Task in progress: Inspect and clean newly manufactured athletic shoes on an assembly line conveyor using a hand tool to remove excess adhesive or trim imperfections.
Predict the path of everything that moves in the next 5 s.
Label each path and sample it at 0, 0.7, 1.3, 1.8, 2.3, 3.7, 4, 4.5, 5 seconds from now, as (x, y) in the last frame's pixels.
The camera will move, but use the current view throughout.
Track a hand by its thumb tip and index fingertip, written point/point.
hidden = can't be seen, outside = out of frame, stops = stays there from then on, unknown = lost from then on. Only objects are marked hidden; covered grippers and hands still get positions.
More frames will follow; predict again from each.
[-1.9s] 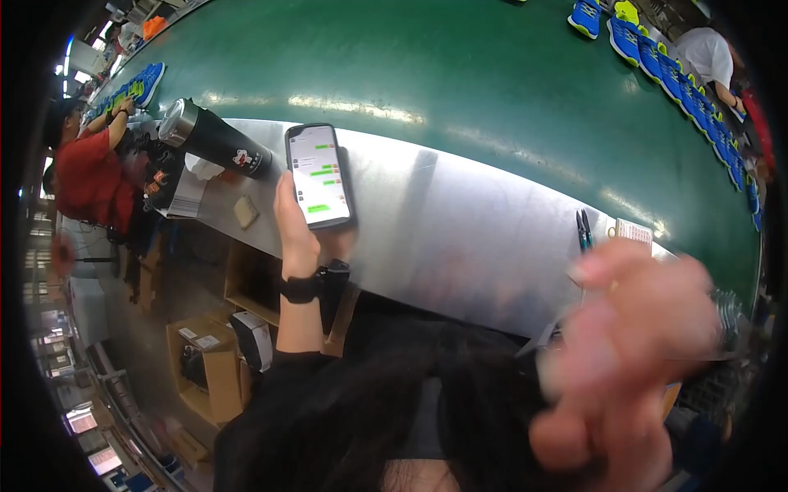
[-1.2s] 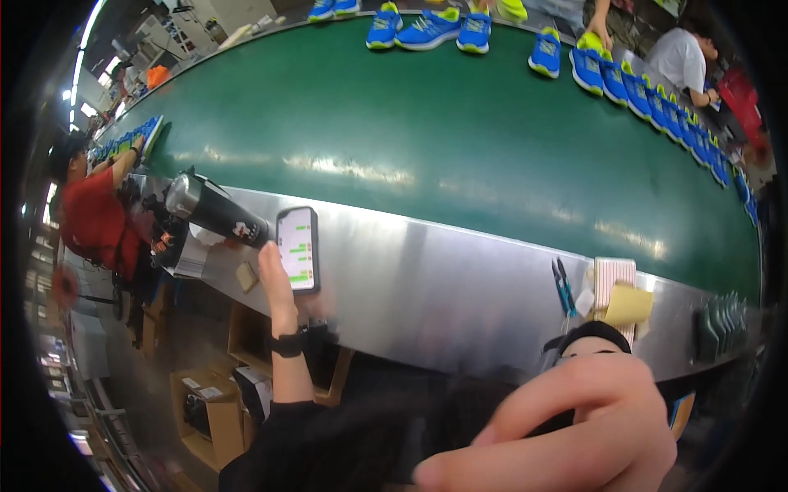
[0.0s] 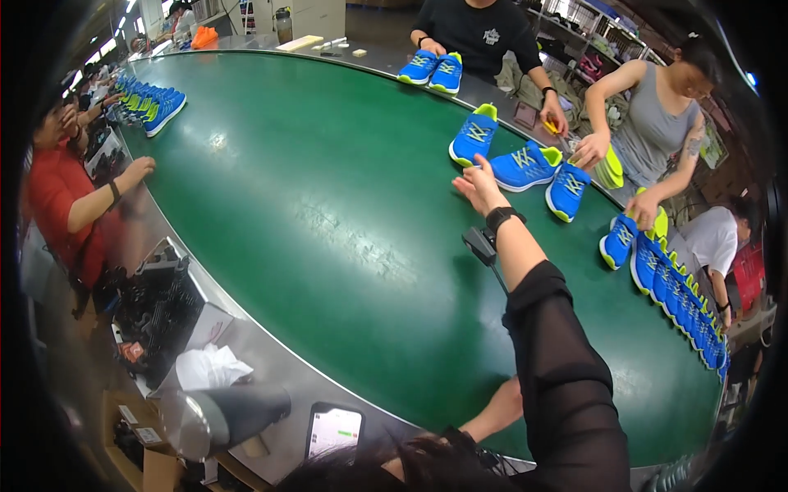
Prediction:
blue and lime athletic shoe: (474, 135) (478, 156) (542, 353) (518, 370) (482, 451) (465, 481) (467, 475) (473, 455) (477, 458)
blue and lime athletic shoe: (523, 167) (529, 171) (550, 407) (540, 402) (518, 465) (535, 476) (533, 480) (519, 477) (535, 468)
left hand: (535, 384)/(537, 371) (525, 377)/(523, 373) (479, 359)/(470, 357) (410, 486)/(409, 478) outside/(434, 461) outside outside outside outside
right hand: (462, 170)/(473, 156) (488, 180)/(507, 179) (589, 381)/(595, 352) (541, 393)/(527, 394) (536, 488)/(568, 465) outside outside/(566, 489) outside outside

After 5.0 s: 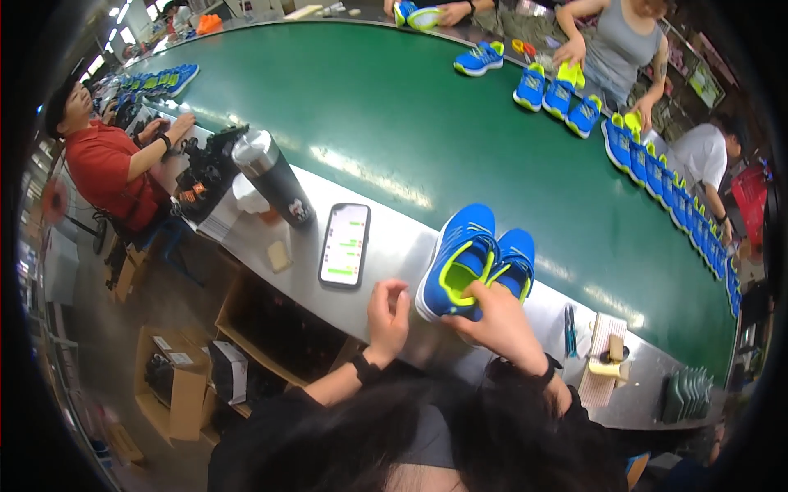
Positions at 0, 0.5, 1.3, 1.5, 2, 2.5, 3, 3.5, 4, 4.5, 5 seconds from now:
blue and lime athletic shoe: (456, 260) (329, 88) (314, 91) stops
blue and lime athletic shoe: (510, 271) (366, 101) (352, 99) stops
blue and lime athletic shoe: (559, 96) (559, 96) (559, 96) (559, 96) (559, 96) (559, 96) (535, 55) (532, 65) (612, 151) (602, 184) (519, 314)
blue and lime athletic shoe: (584, 116) (584, 116) (584, 116) (584, 116) (584, 116) (584, 116) (569, 89) (557, 101) (549, 216) (534, 233) (547, 337)
left hand: (406, 294)/(404, 288) (422, 299)/(421, 296) (530, 216)/(532, 217) (540, 229)/(542, 223) (543, 238)/(550, 237) (553, 243)/(553, 237) (553, 245)/(552, 237) (541, 225)/(537, 229) (552, 237)/(554, 246) (477, 308)/(480, 316) (495, 331)/(481, 298)
right hand: (448, 319)/(468, 291) (345, 86)/(360, 63) (485, 94)/(483, 98) (466, 72)/(467, 70) (494, 92)/(511, 92) (550, 103)/(574, 117) (550, 104)/(574, 120) (546, 136)/(561, 137) (595, 209)/(600, 195) (541, 209)/(538, 208) (550, 364)/(555, 350)

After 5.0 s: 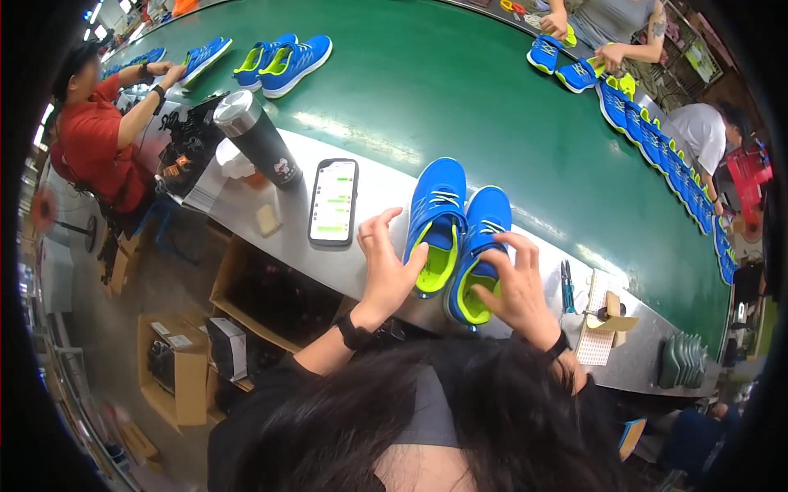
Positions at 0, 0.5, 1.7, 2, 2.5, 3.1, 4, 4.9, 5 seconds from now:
blue and lime athletic shoe: (435, 224) (442, 228) (450, 236) (431, 226) (436, 255) (447, 255) (440, 232) (286, 45) (286, 45)
blue and lime athletic shoe: (480, 255) (483, 258) (509, 255) (520, 245) (520, 261) (508, 255) (497, 243) (322, 43) (322, 43)
left hand: (421, 246)/(404, 213) (438, 242)/(444, 233) (437, 260)/(446, 244) (414, 264)/(409, 216) (421, 300)/(430, 246) (428, 277)/(432, 259) (414, 260)/(418, 245) (426, 264)/(428, 267) (425, 264)/(427, 267)
right hand: (485, 283)/(484, 266) (497, 282)/(496, 280) (510, 284)/(503, 267) (535, 281)/(542, 246) (531, 317)/(561, 270) (544, 293)/(535, 273) (471, 322)/(476, 292) (339, 8)/outside (353, 16)/(359, 0)

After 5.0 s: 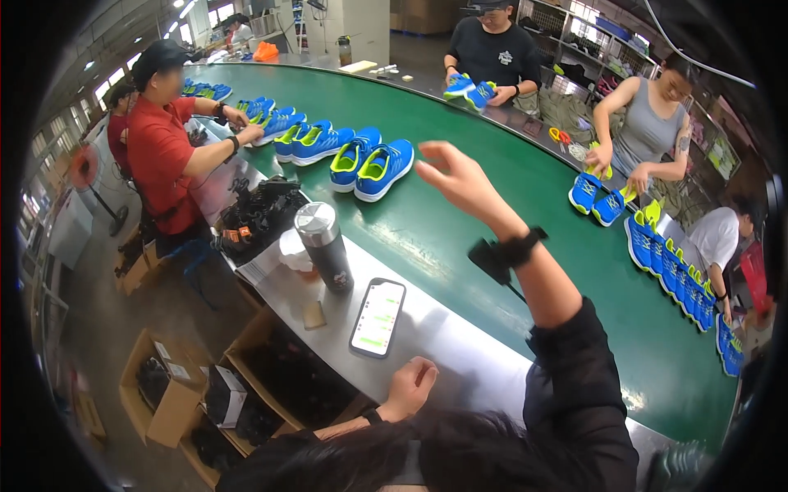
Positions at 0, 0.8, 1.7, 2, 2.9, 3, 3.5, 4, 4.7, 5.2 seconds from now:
blue and lime athletic shoe: (585, 192) (585, 192) (585, 192) (585, 192) (585, 192) (585, 192) (572, 181) (575, 188) (565, 294) (508, 417)
blue and lime athletic shoe: (609, 207) (609, 207) (609, 207) (609, 207) (609, 207) (609, 207) (599, 200) (598, 198) (564, 345) (562, 429)
left hand: (433, 369)/(434, 371) (519, 303)/(523, 311) (532, 310)/(530, 315) (521, 300)/(525, 306) (529, 321)/(531, 327) (530, 323)/(531, 329) (535, 329)/(536, 335) (540, 328)/(539, 335) (510, 280)/(509, 282) (523, 412)/(520, 383)
right hand: (417, 167)/(423, 149) (529, 323)/(523, 324) (526, 329)/(520, 330) (535, 324)/(528, 326) (574, 208)/(588, 210) (577, 206)/(591, 209) (562, 180)/(587, 195) (573, 198)/(591, 201) (607, 349)/(609, 326) (578, 394)/(564, 381)

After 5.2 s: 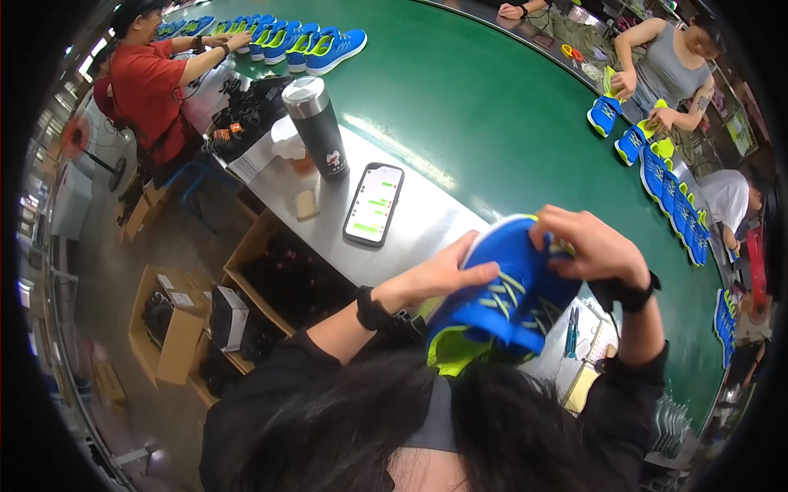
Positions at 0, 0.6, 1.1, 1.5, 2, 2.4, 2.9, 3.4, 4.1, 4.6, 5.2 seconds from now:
blue and lime athletic shoe: (488, 293) (475, 296) (482, 310) (483, 323) (488, 334) (464, 316) (454, 310) (454, 296) (468, 311) stops
blue and lime athletic shoe: (542, 301) (559, 349) stops
teal-handled snips: (571, 333) (571, 333) (571, 333) (571, 333) (571, 333) (571, 333) (571, 333) (579, 341) (545, 310) (537, 304) (537, 302)
left hand: (499, 273)/(499, 251) (490, 306)/(474, 255) (496, 335)/(484, 271) (494, 351)/(486, 283) (495, 357)/(490, 291) (476, 335)/(475, 282) (470, 312)/(467, 272) (456, 264)/(478, 274) (478, 294)/(490, 280) (479, 297)/(489, 279) (478, 294)/(495, 290)
right hand: (559, 267)/(543, 245) (539, 268)/(538, 228) (551, 286)/(551, 261) (554, 293)/(561, 288) (550, 271)/(562, 267) (599, 243)/(600, 252) (539, 305)/(558, 292) (577, 347)/(586, 350) (542, 320)/(555, 310) stops

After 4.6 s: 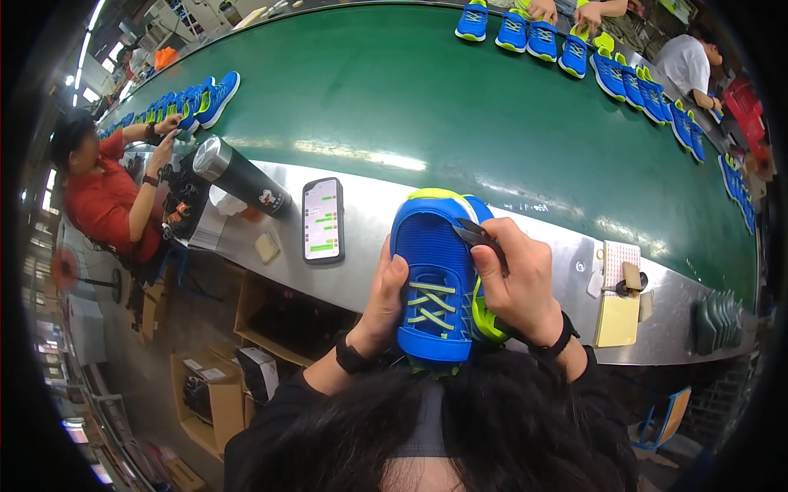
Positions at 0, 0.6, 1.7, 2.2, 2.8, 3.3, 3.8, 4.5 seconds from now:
blue and lime athletic shoe: (433, 277) (438, 277) (440, 277) (440, 275) (439, 277) (439, 276) (417, 273) (417, 260)
blue and lime athletic shoe: (484, 285) (484, 285) (484, 285) (484, 285) (484, 285) (484, 285) (484, 285) (474, 260)
teal-handled snips: (478, 237) (479, 235) (507, 220) (490, 233) (485, 232) (487, 229) (527, 223) (513, 256)
left hand: (397, 253)/(424, 235) (394, 251)/(436, 242) (401, 248)/(431, 235) (407, 249)/(429, 238) (400, 249)/(437, 241) (407, 251)/(429, 237) (384, 234)/(411, 235) (398, 297)/(386, 260)
right hand: (470, 247)/(482, 238) (475, 247)/(487, 236) (498, 224)/(498, 227) (483, 243)/(491, 233) (488, 243)/(496, 230) (491, 241)/(498, 226) (516, 222)/(524, 219) (491, 295)/(506, 252)

